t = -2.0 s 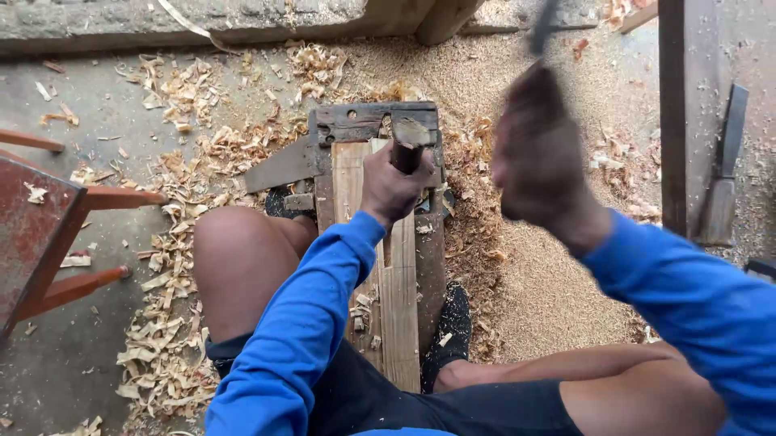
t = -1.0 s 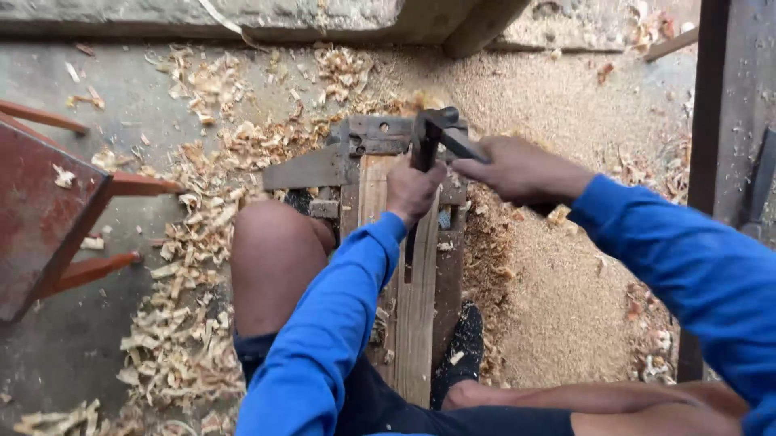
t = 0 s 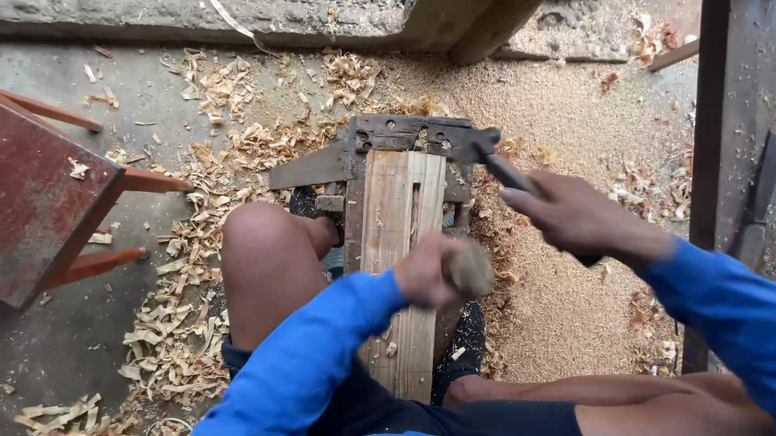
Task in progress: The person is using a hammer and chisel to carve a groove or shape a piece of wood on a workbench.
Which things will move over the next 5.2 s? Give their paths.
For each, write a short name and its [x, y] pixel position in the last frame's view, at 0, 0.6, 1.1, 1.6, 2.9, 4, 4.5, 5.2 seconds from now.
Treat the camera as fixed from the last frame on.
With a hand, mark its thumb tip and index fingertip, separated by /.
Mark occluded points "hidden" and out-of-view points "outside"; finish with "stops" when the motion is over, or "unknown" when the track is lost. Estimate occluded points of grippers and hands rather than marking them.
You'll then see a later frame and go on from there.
claw hammer with dark handle: [512, 180] [588, 325] [578, 316] [574, 320] [512, 321] [555, 292] [673, 169] [477, 137]
narrow chisel with wooden handle: [446, 274] [414, 250] [413, 262] [421, 265] [428, 227] [433, 241] [426, 213] [415, 193]
left hand: [483, 279]/[473, 274] [453, 240]/[440, 246] [451, 250]/[437, 254] [457, 254]/[442, 255] [456, 220]/[448, 212] [465, 238]/[458, 223] [456, 204]/[449, 189] [440, 174]/[427, 175]
right hand: [503, 194]/[529, 214] [581, 341]/[584, 348] [567, 338]/[566, 342] [564, 344]/[562, 342] [496, 351]/[506, 342] [551, 317]/[540, 325] [558, 243]/[541, 221] [475, 147]/[499, 171]

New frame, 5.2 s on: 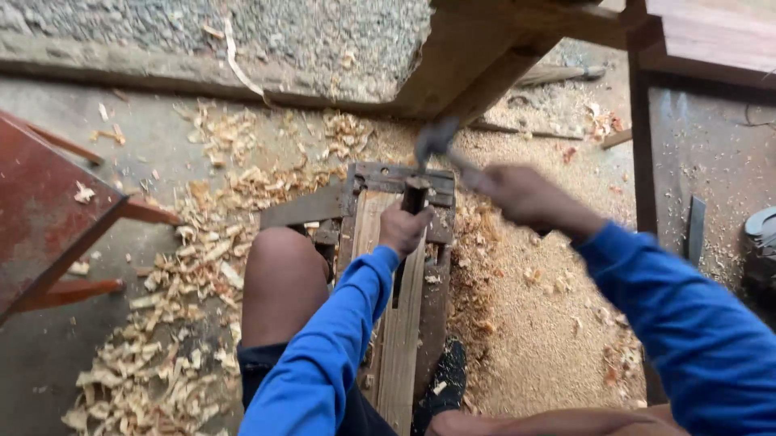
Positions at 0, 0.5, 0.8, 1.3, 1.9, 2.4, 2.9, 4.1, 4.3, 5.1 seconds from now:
claw hammer with dark handle: [467, 172] [459, 202] [560, 264] [556, 274] [722, 127] [640, 65] [580, 69] [626, 331] [606, 329] [586, 327]
narrow chisel with wooden handle: [407, 224] [414, 233] [427, 323] [413, 237] [410, 227] [408, 217] [414, 215] [437, 267] [380, 274] [403, 241]
left hand: [431, 207]/[419, 209] [437, 225]/[429, 226] [446, 331]/[443, 320] [443, 230]/[438, 235] [439, 216]/[432, 211] [432, 196]/[423, 208] [435, 199]/[426, 208] [466, 285]/[456, 268] [401, 308]/[397, 277] [443, 231]/[425, 232]
right hand: [465, 179]/[485, 203] [455, 209]/[475, 230] [551, 282]/[561, 307] [558, 293]/[535, 297] [628, 174]/[618, 130] [627, 43]/[598, 68] [565, 46]/[550, 67] [618, 344]/[601, 354] [598, 350]/[590, 352] [577, 344]/[571, 354]

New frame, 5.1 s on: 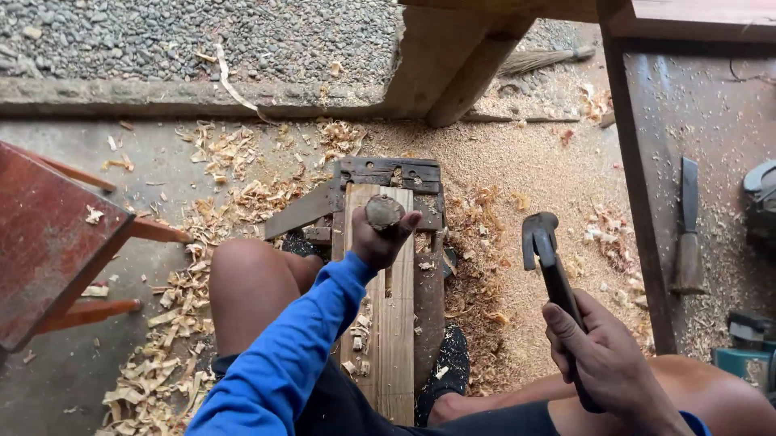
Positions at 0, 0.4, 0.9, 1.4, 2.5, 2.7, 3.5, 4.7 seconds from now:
claw hammer with dark handle: [560, 294] [538, 295] [642, 161] [640, 137] [427, 168] [465, 45] [456, 185] [517, 314]
narrow chisel with wooden handle: [382, 230] [389, 232] [385, 231] [390, 220] [391, 193] [394, 196] [398, 231] [385, 221]
left hand: [418, 217]/[403, 221] [421, 217]/[414, 226] [416, 218]/[407, 223] [414, 204]/[409, 201] [413, 178]/[406, 188] [413, 181]/[405, 189] [430, 217]/[420, 228] [418, 202]/[408, 213]
right hand: [551, 311]/[550, 322] [538, 313]/[526, 307] [540, 235]/[545, 222] [457, 198]/[466, 192] [422, 180]/[441, 181] [455, 55]/[473, 84] [451, 195]/[464, 216] [509, 332]/[502, 323]

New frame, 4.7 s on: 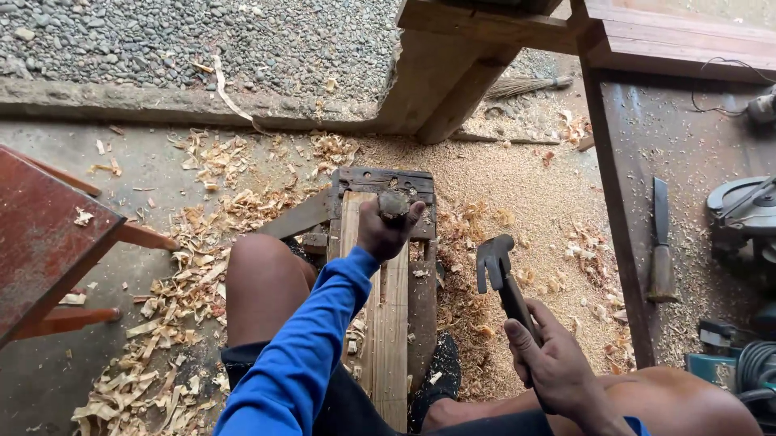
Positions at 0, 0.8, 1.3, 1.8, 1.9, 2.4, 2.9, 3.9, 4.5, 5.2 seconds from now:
claw hammer with dark handle: [515, 309] [463, 203] [438, 206] [431, 183] [462, 124] [448, 115] [462, 75] [566, 328] [539, 336] [700, 251]
narrow chisel with wooden handle: [389, 223] [389, 223] [389, 220] [385, 210] [389, 207] [385, 218] [393, 207] [369, 251] [387, 240] [391, 237]
left hand: [421, 205]/[410, 215] [416, 213]/[407, 197] [413, 204]/[406, 190] [408, 187]/[404, 191] [409, 189]/[401, 200] [403, 209]/[401, 210] [410, 195]/[402, 212] [408, 231]/[396, 241] [420, 224]/[405, 241] [421, 222]/[410, 226]
right hand: [509, 325]/[501, 318] [457, 221]/[469, 220] [433, 226]/[452, 222] [433, 198]/[449, 206] [454, 139]/[465, 153] [442, 117]/[473, 150] [456, 82]/[463, 111] [571, 351]/[545, 333] [538, 356]/[525, 328] [653, 301]/[650, 254]

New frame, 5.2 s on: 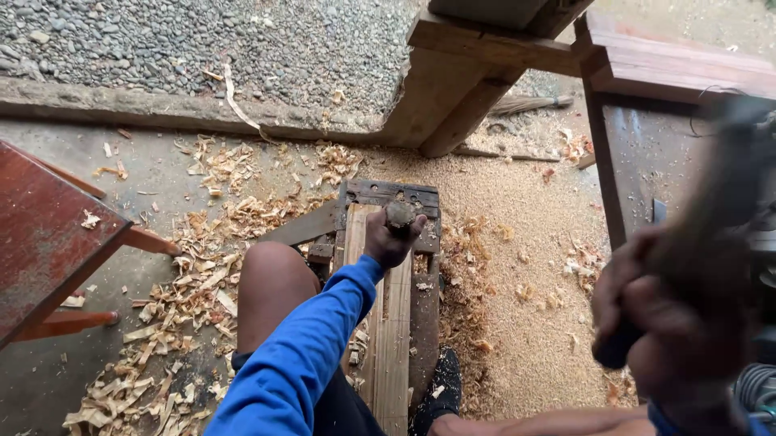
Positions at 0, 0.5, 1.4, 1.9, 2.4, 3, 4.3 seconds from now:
claw hammer with dark handle: [691, 236] [523, 187] [445, 198] [435, 176] [456, 102] [522, 219] [657, 330]
narrow chisel with wooden handle: [395, 233] [399, 228] [397, 220] [392, 212] [391, 202] [415, 298] [412, 366]
left hand: [425, 218]/[415, 222] [424, 217]/[416, 213] [420, 207]/[412, 204] [413, 192]/[403, 197] [413, 186]/[403, 199] [433, 298]/[425, 298] [419, 392]/[436, 388]
right hand: [647, 282]/[646, 242] [517, 210]/[515, 204] [438, 208]/[457, 225] [428, 183]/[455, 196] [449, 107]/[471, 128] [516, 235]/[538, 256] [657, 339]/[628, 348]

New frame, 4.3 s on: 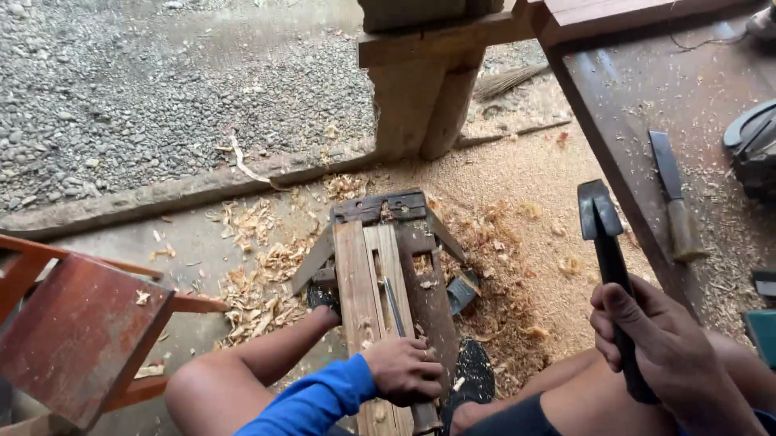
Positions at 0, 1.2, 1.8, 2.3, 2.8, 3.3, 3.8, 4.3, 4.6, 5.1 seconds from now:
claw hammer with dark handle: [615, 276] outside [436, 397] outside outside [434, 395] [477, 373] [530, 346] [543, 344] [538, 339]
narrow chisel with wooden handle: [407, 361] [395, 353] [392, 344] [397, 342] [393, 350] [388, 341] [355, 226] [355, 287] [356, 279] [340, 229]
left hand: [418, 385]/[432, 378] [404, 382]/[411, 371] [403, 379]/[411, 363] [398, 371]/[415, 359] [393, 382]/[406, 367] [391, 372]/[408, 359] [381, 212]/[372, 194] [372, 292]/[371, 285] [379, 289]/[375, 280] [361, 216]/[357, 209]
right hand: [612, 285]/[594, 301] outside [449, 413]/[455, 389] outside/[448, 423] outside [446, 411]/[454, 386] unknown

